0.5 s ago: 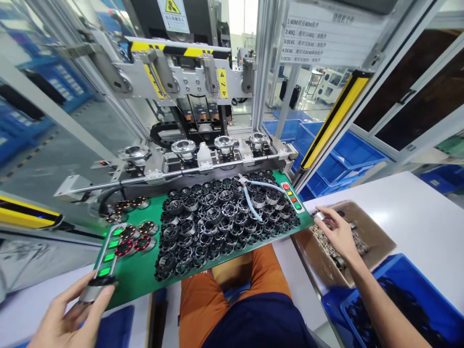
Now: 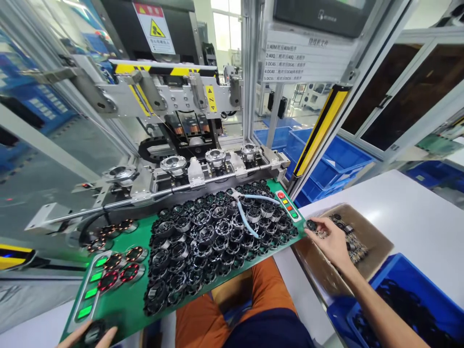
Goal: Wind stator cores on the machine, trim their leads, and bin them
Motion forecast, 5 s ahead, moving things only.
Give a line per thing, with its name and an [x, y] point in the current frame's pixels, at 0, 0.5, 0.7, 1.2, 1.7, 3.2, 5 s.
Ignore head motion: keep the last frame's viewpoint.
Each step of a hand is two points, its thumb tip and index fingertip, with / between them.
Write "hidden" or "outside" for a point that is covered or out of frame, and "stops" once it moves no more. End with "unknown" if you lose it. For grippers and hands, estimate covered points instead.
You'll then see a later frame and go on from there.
bare stator core with black insulator: hidden [100, 247] [188, 158] [212, 145] [213, 150] [216, 153] [216, 153]
bare stator core with black insulator: [312, 225] [290, 182] [259, 146] [251, 141] [249, 142] [250, 148] [250, 148]
bare stator core with black insulator: hidden hidden hidden hidden hidden [160, 217] [311, 223]
right hand: [304, 227]/[309, 221] [292, 191]/[289, 181] [259, 153]/[254, 145] [249, 146]/[247, 141] [249, 146]/[245, 142] [161, 233]/[154, 215] [304, 226]/[310, 218]

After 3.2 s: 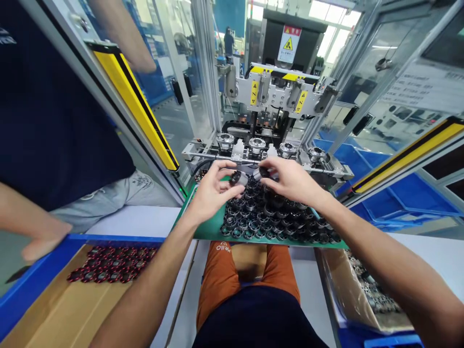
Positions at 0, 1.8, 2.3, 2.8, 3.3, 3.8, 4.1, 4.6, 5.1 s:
bare stator core with black insulator: [239, 179] hidden hidden hidden [212, 151] [223, 131] [225, 132] [224, 133] [226, 139]
bare stator core with black insulator: [261, 173] [355, 239] [365, 238] [351, 240] [336, 157] [260, 135] [258, 139] [256, 139] [255, 143]
right hand: [262, 182]/[259, 170] [350, 237]/[355, 234] [361, 238]/[365, 232] [350, 237]/[354, 237] [332, 160]/[334, 149] [259, 137]/[258, 131] [258, 143]/[255, 136] [257, 143]/[253, 136] [251, 152]/[251, 136]

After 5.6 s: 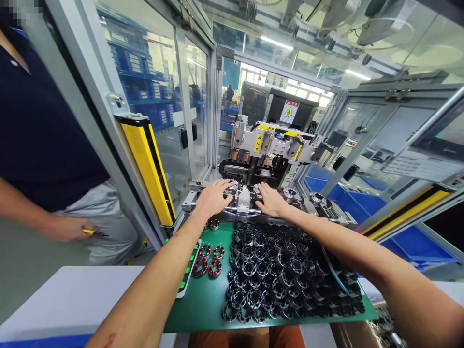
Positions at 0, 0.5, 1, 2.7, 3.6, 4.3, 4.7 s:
stator wound with red wire: [200, 268] [200, 268] [200, 268] outside outside outside outside
left hand: [230, 194]/[234, 183] [232, 194]/[234, 181] [217, 185]/[214, 172] outside outside outside outside
right hand: [254, 197]/[256, 183] [284, 189]/[287, 179] [331, 202]/[329, 188] [383, 318]/[377, 302] outside outside outside

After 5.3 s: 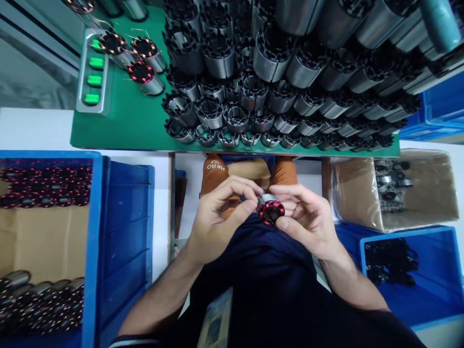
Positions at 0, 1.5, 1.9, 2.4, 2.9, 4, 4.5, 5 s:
stator wound with red wire: [270, 211] [248, 208] [250, 207] [252, 211] [258, 213] [268, 223] stops
left hand: [259, 200]/[260, 207] [267, 204]/[250, 192] [274, 211]/[258, 194] [265, 204]/[256, 205] [262, 205]/[263, 197] [277, 234]/[281, 215] [271, 232]/[279, 219] unknown
right hand: [270, 227]/[272, 191] [276, 213]/[281, 199] [270, 209]/[275, 212] [259, 208]/[263, 198] [265, 205]/[265, 209] [304, 224]/[294, 218] [286, 236]/[302, 243] [285, 235]/[291, 240]

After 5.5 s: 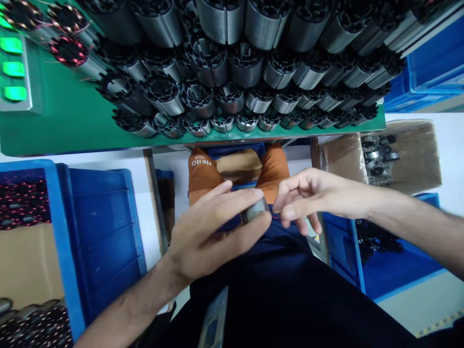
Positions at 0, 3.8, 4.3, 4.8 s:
stator wound with red wire: [254, 210] [94, 101] stops
stator wound with red wire: [75, 56] hidden [252, 202] [261, 190]

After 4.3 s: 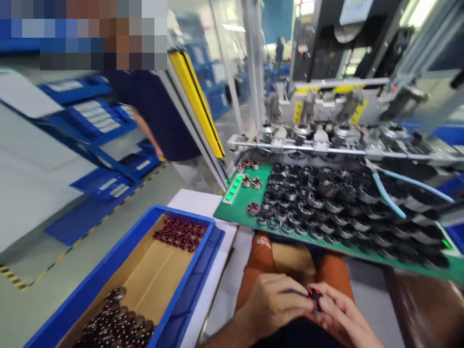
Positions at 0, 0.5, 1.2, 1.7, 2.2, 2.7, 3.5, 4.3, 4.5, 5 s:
stator wound with red wire: [314, 299] [326, 282] [334, 283] [326, 283] [322, 294] [310, 293] [304, 283] [304, 271] [306, 272] [306, 276]
left hand: [317, 311]/[313, 308] [296, 289]/[301, 294] [301, 276]/[303, 278] [311, 277]/[310, 283] [315, 280]/[314, 290] [327, 325]/[309, 274] [316, 288]/[308, 270] [320, 279]/[304, 259] [321, 278]/[308, 262] [323, 283]/[308, 265]
right hand: [318, 293]/[305, 286] [327, 288]/[319, 268] [339, 291]/[329, 267] [331, 291]/[325, 268] [323, 302]/[318, 271] [313, 296]/[311, 270] [338, 270]/[339, 273] [316, 285]/[321, 273] [318, 282]/[319, 279] [319, 283]/[320, 280]

